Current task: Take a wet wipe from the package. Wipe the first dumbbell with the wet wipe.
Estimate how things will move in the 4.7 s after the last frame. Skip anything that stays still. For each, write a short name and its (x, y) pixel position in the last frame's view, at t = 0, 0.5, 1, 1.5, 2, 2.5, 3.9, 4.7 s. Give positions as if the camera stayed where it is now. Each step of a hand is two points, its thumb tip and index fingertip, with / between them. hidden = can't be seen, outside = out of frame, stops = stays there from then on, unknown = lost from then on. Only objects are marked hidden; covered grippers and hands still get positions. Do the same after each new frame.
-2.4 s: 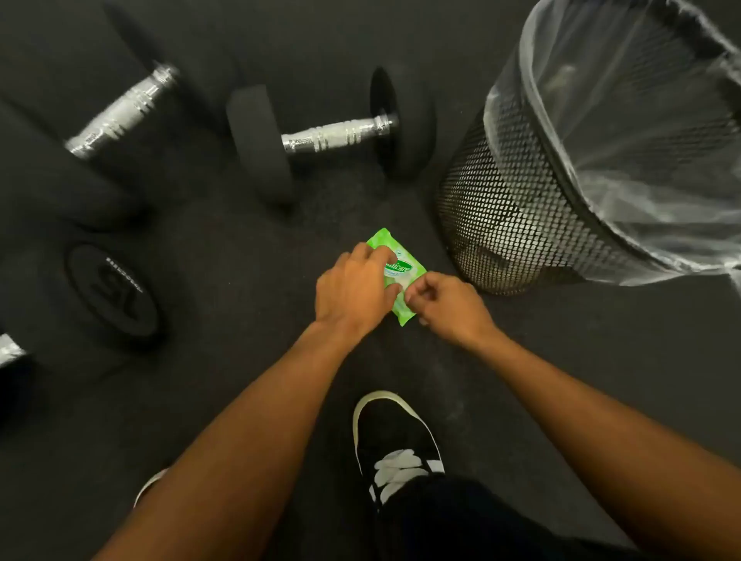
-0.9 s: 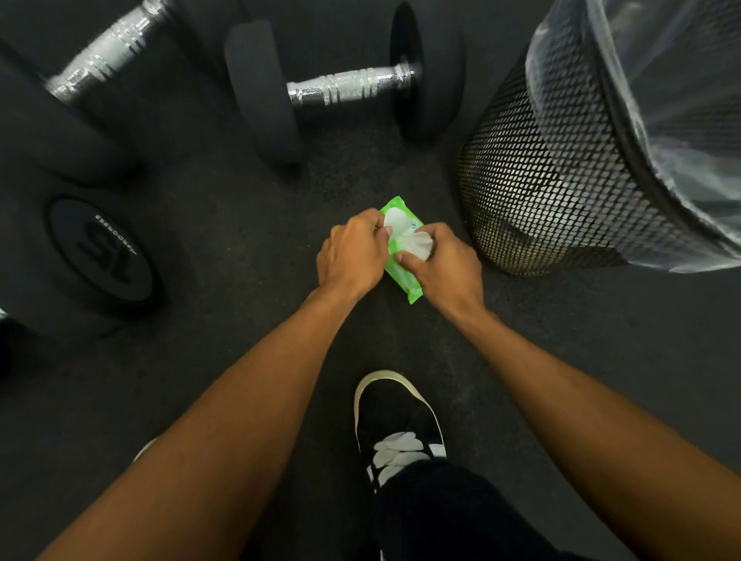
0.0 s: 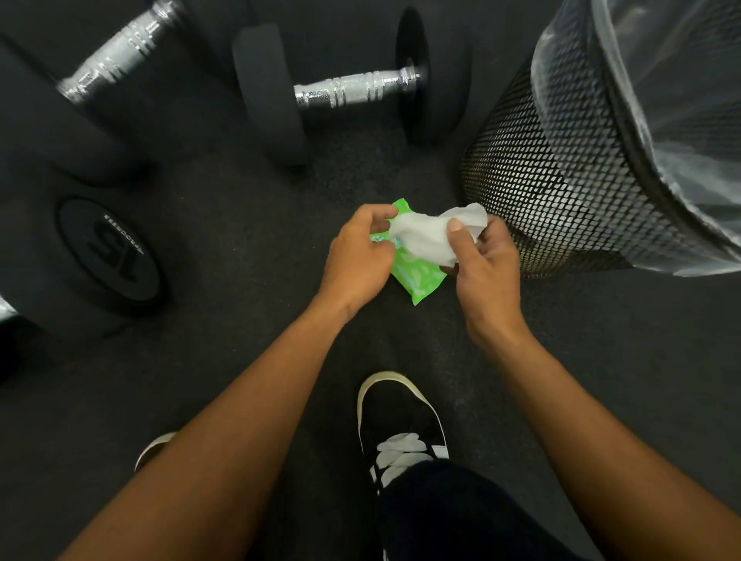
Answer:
white wet wipe: (435, 234) (426, 216) (406, 218) (387, 204) (379, 172) (324, 95) (300, 84) (303, 81)
left hand: (385, 247)/(396, 211) (405, 212)/(407, 203) (394, 201)/(393, 209) (388, 194)/(380, 177) (349, 133)/(332, 119) (296, 135)/(274, 58) (292, 141)/(265, 60) (292, 141)/(266, 62)
right hand: (455, 222)/(453, 217) (469, 200)/(445, 200) (424, 215)/(422, 214) (407, 206)/(420, 182) (375, 161)/(376, 159) (326, 89)/(324, 90) (306, 87)/(299, 88) (304, 80)/(318, 107)

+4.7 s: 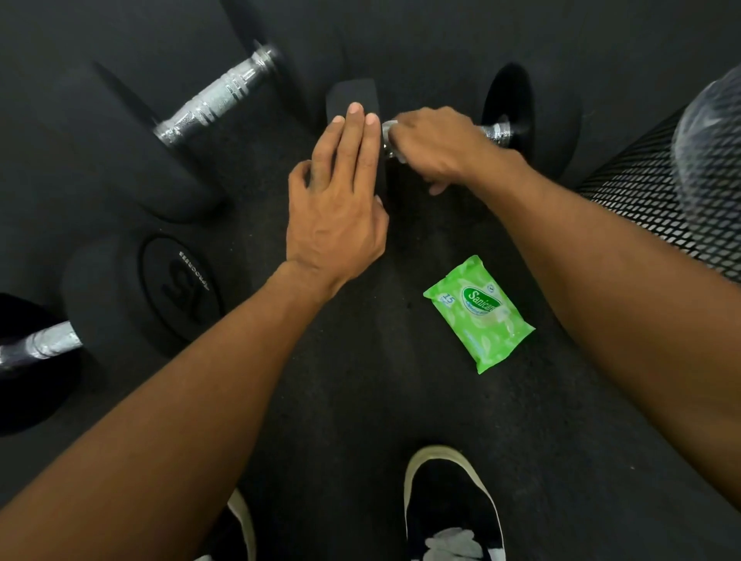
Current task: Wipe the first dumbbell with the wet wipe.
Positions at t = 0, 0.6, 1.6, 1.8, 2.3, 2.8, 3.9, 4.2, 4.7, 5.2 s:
white wet wipe: (390, 134) (402, 145) (394, 151) (396, 151) (395, 137) (396, 174) (407, 139) (408, 136) (403, 125) (414, 121)
right hand: (392, 133)/(402, 159) (391, 182)/(386, 160) (399, 136)/(398, 156) (398, 164)/(393, 160) (393, 154)/(391, 155) (399, 178)/(391, 164) (425, 127)/(426, 110) (431, 150)/(440, 123) (418, 107)/(420, 118) (431, 106)/(437, 122)

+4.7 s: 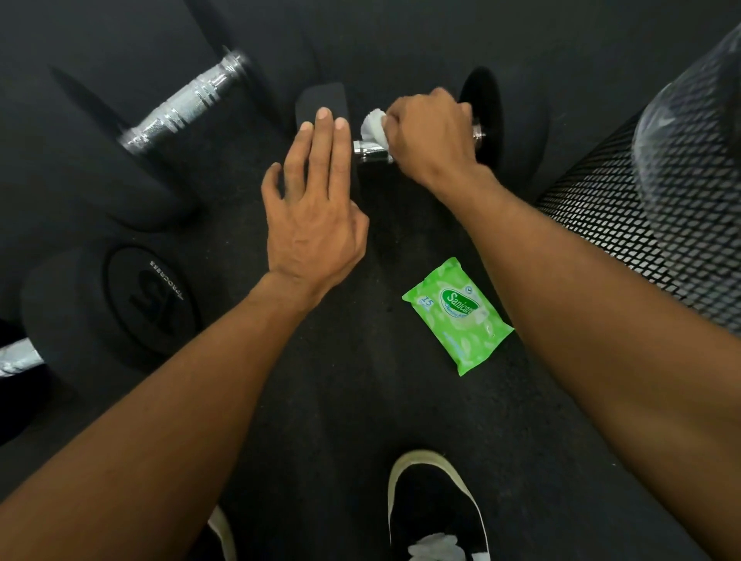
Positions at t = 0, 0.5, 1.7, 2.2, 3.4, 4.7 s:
white wet wipe: (376, 128) (387, 124) (395, 128) (413, 138) (399, 123) (392, 142)
right hand: (389, 110)/(393, 122) (402, 109)/(410, 126) (414, 123)/(411, 128) (434, 151)/(419, 144) (418, 114)/(410, 108) (406, 150)/(386, 146)

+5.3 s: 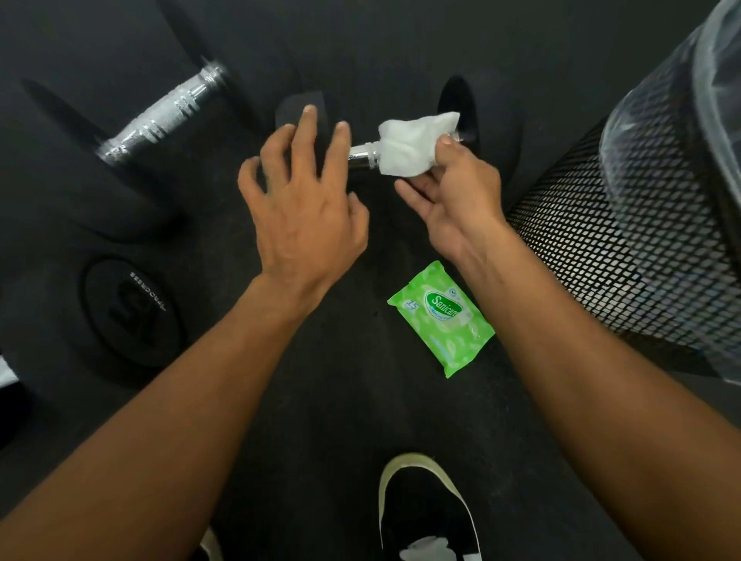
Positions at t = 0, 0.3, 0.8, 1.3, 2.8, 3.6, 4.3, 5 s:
white wet wipe: (413, 143) (422, 130) (422, 138) (424, 135) (451, 118) (440, 126) (434, 163) (433, 165)
left hand: (351, 195)/(334, 124) (408, 132)/(402, 82) (408, 99)/(399, 103) (387, 99)/(389, 71) (425, 132)/(448, 115) (439, 164)/(433, 148) (442, 172)/(452, 164) (432, 180)/(437, 167)
right hand: (438, 141)/(425, 135) (436, 129)/(413, 133) (446, 146)/(427, 144) (432, 126)/(428, 135) (489, 164)/(512, 153) (487, 162)/(509, 156) stops

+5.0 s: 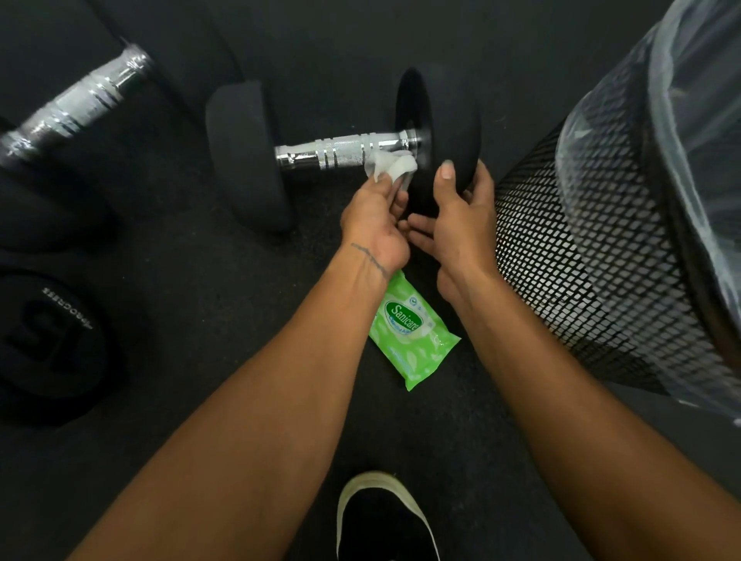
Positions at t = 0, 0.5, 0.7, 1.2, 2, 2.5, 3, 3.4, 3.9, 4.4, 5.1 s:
white wet wipe: (391, 167) (385, 173) (378, 162) (366, 171) (381, 126) (404, 115) (394, 120) (403, 110) (399, 104) (391, 113) (388, 127)
left hand: (390, 183)/(396, 169) (385, 183)/(385, 167) (382, 176)/(382, 163) (365, 182)/(367, 168) (388, 145)/(404, 129) (384, 121)/(384, 126) (372, 120)/(364, 129) (402, 116)/(377, 134) (403, 126)/(374, 147) (393, 121)/(363, 143) (384, 166)/(380, 132)

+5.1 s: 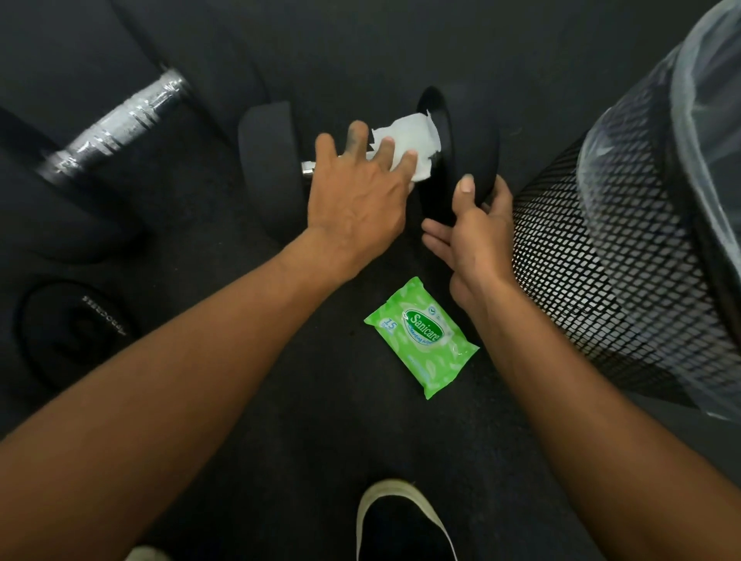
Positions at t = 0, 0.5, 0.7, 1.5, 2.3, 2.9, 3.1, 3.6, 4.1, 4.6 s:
white wet wipe: (409, 142) (408, 137) (408, 164) (368, 191) (354, 134) (323, 154) (319, 164) (321, 155) (338, 189) (376, 173)
left hand: (405, 179)/(401, 146) (391, 113)/(388, 153) (390, 133)/(405, 157) (305, 158)/(296, 102) (302, 156)/(294, 96) (299, 157)/(294, 96) (297, 159)/(293, 98) (299, 155)/(293, 95) stops
right hand: (466, 177)/(491, 171) (434, 203)/(414, 211) (437, 164)/(398, 179) (363, 192)/(366, 177) (359, 130)/(363, 140) (314, 161)/(319, 169) (323, 166)/(318, 166) (319, 191)/(308, 156) (352, 199)/(339, 173) (397, 194)/(378, 186)

